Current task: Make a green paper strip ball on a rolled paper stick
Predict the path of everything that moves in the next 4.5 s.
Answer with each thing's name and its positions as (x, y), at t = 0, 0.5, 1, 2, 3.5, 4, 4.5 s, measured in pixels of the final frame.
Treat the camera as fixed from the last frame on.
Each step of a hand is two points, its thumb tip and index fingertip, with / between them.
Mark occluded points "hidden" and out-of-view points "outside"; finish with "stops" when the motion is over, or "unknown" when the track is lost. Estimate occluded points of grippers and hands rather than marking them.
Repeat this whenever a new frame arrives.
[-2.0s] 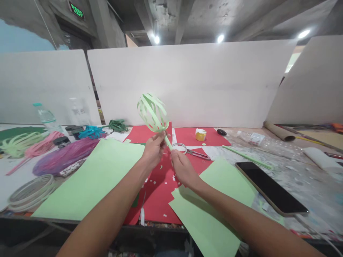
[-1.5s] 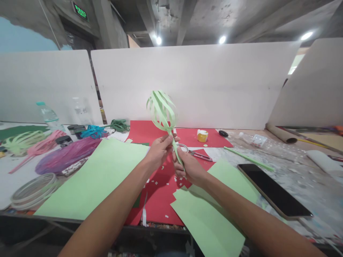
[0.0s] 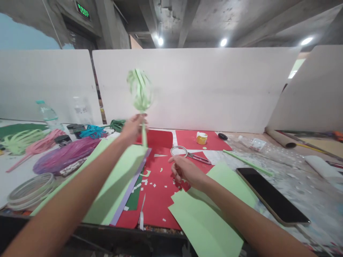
narrow light green paper sheet: (212, 211) (212, 211) (212, 211) (232, 193) (174, 167) (169, 160) (153, 147)
pink-handled thread snips: (199, 158) (199, 158) (199, 158) (199, 158) (198, 146) (202, 148) (206, 148)
right hand: (174, 154)/(172, 163) (167, 164)/(164, 174) (180, 154)/(179, 158) (243, 205)/(232, 201) (204, 148)/(203, 154) (208, 151)/(205, 146) (201, 159)/(199, 156)

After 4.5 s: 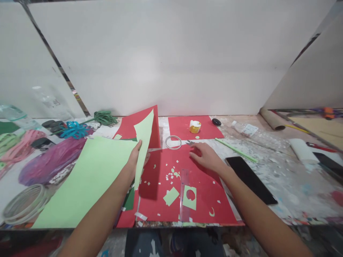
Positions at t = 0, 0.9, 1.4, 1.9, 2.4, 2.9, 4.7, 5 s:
narrow light green paper sheet: (144, 144) (158, 156) (167, 158) (181, 207) (173, 189) stops
clear plastic ruler: (185, 196) (185, 196) (218, 165) (195, 175) (189, 178) (188, 177) (189, 181) (186, 175)
dark green paper strip bundle: (105, 118) (105, 118) (105, 118) (105, 118) (105, 118) (106, 108) (12, 123) hidden
left hand: (143, 140)/(149, 146) (149, 142)/(155, 145) (159, 151)/(161, 146) (164, 184)/(164, 158) (122, 128)/(119, 123) (104, 99)/(100, 99) unknown
right hand: (192, 154)/(191, 151) (182, 174)/(188, 172) (211, 135)/(215, 147) (192, 147)/(195, 154) (185, 161)/(182, 160) (184, 166)/(182, 168) (182, 170)/(181, 169) (189, 192)/(181, 164)

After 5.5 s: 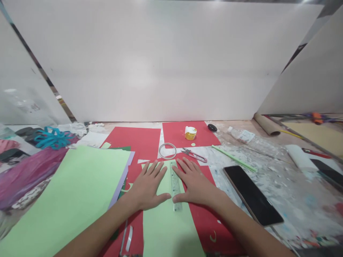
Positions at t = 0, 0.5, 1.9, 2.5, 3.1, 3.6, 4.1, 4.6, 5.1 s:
clear plastic ruler: (176, 187) (173, 188) (176, 198) (177, 197) stops
left hand: (170, 196)/(169, 167) (170, 206)/(172, 172) (180, 204)/(176, 173) unknown
right hand: (174, 204)/(173, 167) (173, 198)/(174, 165) (188, 159)/(181, 160) (191, 154)/(184, 155) (182, 168)/(179, 163) stops

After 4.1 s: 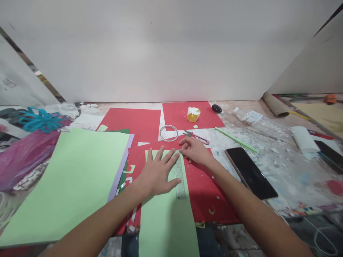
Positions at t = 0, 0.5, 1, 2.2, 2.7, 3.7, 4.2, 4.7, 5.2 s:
right hand: (182, 152)/(180, 147) (181, 153)/(180, 147) (183, 151)/(180, 147) (183, 150)/(179, 144) (184, 148)/(179, 144) (182, 151)/(179, 147) (182, 152)/(177, 150) (184, 153)/(179, 150) (185, 159)/(181, 152)

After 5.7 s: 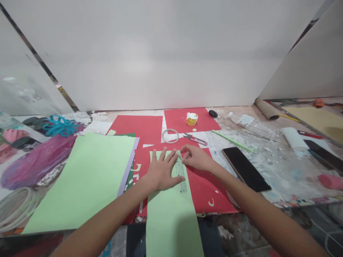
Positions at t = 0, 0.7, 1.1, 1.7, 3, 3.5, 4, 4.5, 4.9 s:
narrow light green paper sheet: (171, 205) (171, 205) (171, 205) (168, 204) (202, 148) (215, 130) (230, 108) (163, 124) (147, 161)
clear plastic ruler: (181, 173) (181, 173) (181, 173) (157, 160) (152, 162) (152, 162) (152, 162) hidden hidden
thin torn light green paper strip: (181, 157) (184, 163) (244, 196) (244, 196) (244, 196) (244, 196) (244, 196) (244, 196) hidden
right hand: (186, 161)/(182, 154) (187, 167)/(181, 158) (214, 138)/(209, 135) (194, 256)/(177, 200) (226, 133)/(220, 135) unknown

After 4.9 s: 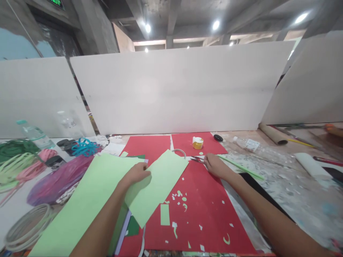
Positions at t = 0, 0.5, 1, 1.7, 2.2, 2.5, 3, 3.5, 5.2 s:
narrow light green paper sheet: (155, 184) (159, 175) (159, 172) (165, 172) (165, 169) (166, 169) (167, 169) (167, 169) (156, 190)
pink-handled thread snips: (199, 161) (205, 162) (194, 167) (193, 170) (195, 174) (195, 174) (195, 173) (195, 172) hidden
left hand: (149, 172)/(145, 171) (149, 167)/(154, 165) (149, 157)/(144, 164) (152, 160)/(148, 166) stops
right hand: (205, 161)/(206, 163) (203, 160)/(205, 164) (196, 165)/(198, 176) (195, 169)/(196, 179) (195, 168)/(195, 183) (194, 168)/(199, 183) (194, 168)/(199, 182) (194, 168)/(200, 181) (184, 184)/(178, 173)

